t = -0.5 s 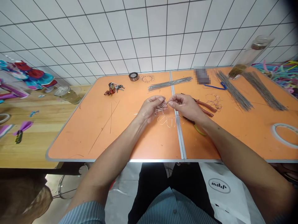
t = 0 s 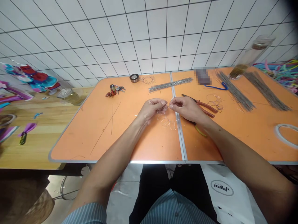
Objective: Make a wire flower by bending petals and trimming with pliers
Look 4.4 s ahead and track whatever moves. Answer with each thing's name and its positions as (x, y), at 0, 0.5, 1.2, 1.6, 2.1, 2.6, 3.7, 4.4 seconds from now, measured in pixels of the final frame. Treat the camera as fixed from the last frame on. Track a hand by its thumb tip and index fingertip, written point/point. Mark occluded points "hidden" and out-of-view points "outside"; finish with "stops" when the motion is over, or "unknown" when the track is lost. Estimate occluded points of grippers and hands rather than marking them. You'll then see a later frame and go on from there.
looped wire flower: (168, 118) (167, 116) (168, 118) (169, 118) (171, 120) (173, 121) (167, 117) (163, 108)
left hand: (168, 102)/(165, 104) (166, 100)/(164, 103) (167, 104)/(163, 106) (168, 105)/(167, 105) (168, 109)/(168, 109) (168, 106)/(169, 106) (171, 102)/(165, 107) (162, 94)/(160, 99)
right hand: (170, 107)/(171, 109) (171, 106)/(173, 109) (170, 108)/(174, 110) (171, 109)/(174, 111) (172, 109)/(176, 113) (168, 110)/(175, 111) (170, 106)/(172, 109) (169, 102)/(172, 100)

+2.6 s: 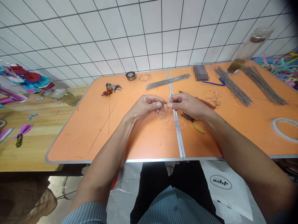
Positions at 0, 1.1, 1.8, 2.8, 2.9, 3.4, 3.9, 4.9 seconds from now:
looped wire flower: (170, 118) (164, 115) (160, 105) (161, 102) (160, 102) (154, 99) (153, 97) (157, 99)
left hand: (164, 104)/(165, 103) (168, 99)/(162, 104) (158, 91)/(157, 96) (154, 89)/(157, 92) (154, 89)/(157, 92) (141, 86)/(145, 87) (143, 87)/(147, 88) (146, 87)/(150, 90)
right hand: (165, 107)/(172, 109) (167, 104)/(169, 106) (166, 99)/(169, 98) (170, 90)/(173, 95) (171, 89)/(173, 94) (166, 96)/(169, 101) (166, 103)/(165, 105) (173, 88)/(169, 98)

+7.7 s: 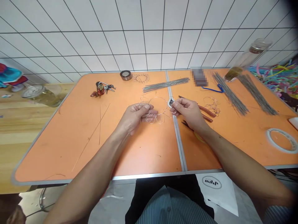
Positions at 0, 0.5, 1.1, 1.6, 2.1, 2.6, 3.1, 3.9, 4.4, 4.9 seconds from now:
looped wire flower: (157, 110) (156, 107) (154, 107) (157, 104) (157, 105) (161, 100) (160, 102) (144, 103) (126, 99) (125, 101)
left hand: (152, 105)/(152, 109) (149, 102)/(149, 106) (149, 101)/(151, 105) (149, 101)/(152, 104) (150, 103)/(154, 104) (161, 109)/(162, 109) (159, 107)/(161, 110) (136, 96)/(139, 97) (113, 84)/(117, 89) (112, 85)/(117, 88)
right hand: (173, 100)/(172, 107) (168, 104)/(169, 110) (162, 109)/(166, 114) (159, 111)/(162, 116) (158, 111)/(162, 114) (157, 113)/(163, 117) (158, 111)/(163, 116) (155, 125)/(157, 122) (156, 120)/(156, 121) (146, 115)/(146, 118)

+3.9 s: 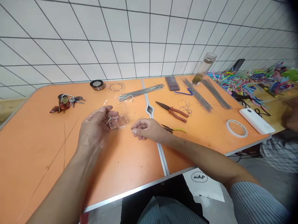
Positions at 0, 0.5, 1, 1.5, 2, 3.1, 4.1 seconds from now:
looped wire flower: (119, 112) (97, 110) (95, 112) (95, 113) (128, 123) (140, 128) (138, 127)
short thin wire piece: (97, 134) (97, 134) (98, 136) (92, 140) (121, 113) (142, 116) (144, 109)
left hand: (108, 106)/(111, 107) (78, 95)/(84, 100) (77, 96)/(83, 99) (78, 96)/(85, 99) (121, 111)/(124, 114) (138, 117)/(139, 113) (135, 115)/(134, 117)
right hand: (132, 133)/(134, 130) (134, 128)/(135, 129) (124, 124)/(124, 127) (127, 129)/(127, 130) (146, 108)/(148, 110) (143, 118)/(147, 117) (147, 110)/(153, 110)

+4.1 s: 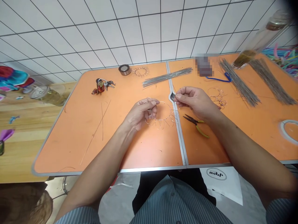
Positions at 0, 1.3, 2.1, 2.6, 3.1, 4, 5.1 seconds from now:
looped wire flower: (161, 114) (164, 117) (163, 119) (162, 117) (162, 120) (164, 123) (165, 134)
short thin wire piece: (174, 95) (172, 97) (166, 101) (166, 102) (165, 103) (163, 108) (167, 111)
left hand: (159, 102)/(158, 104) (160, 98)/(162, 107) (162, 101)/(162, 107) (160, 100)/(160, 105) (161, 100)/(162, 108) (165, 104)/(162, 110) (167, 115)/(166, 119)
right hand: (173, 97)/(178, 98) (170, 99)/(176, 101) (165, 107)/(171, 107) (165, 107)/(170, 108) (166, 108)/(168, 108) (165, 112)/(166, 113) (167, 105)/(168, 105)

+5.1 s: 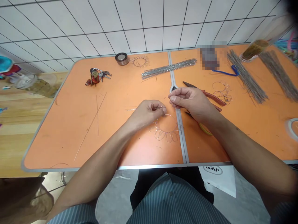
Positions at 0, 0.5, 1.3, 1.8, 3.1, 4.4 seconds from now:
short thin wire piece: (169, 106) (164, 103) (155, 100) (155, 101) (152, 92) (152, 93)
red-handled long-nose pliers: (209, 96) (209, 96) (204, 95) (207, 87) (178, 100) (178, 101)
left hand: (168, 110)/(166, 115) (167, 99)/(166, 101) (158, 98)/(157, 98) (158, 97)/(157, 98) (155, 91)/(154, 93) (154, 92)/(155, 93)
right hand: (169, 99)/(170, 99) (161, 110)/(165, 107) (206, 99)/(207, 96) (206, 87)/(199, 94) (185, 104)/(185, 109) (184, 104)/(184, 110)

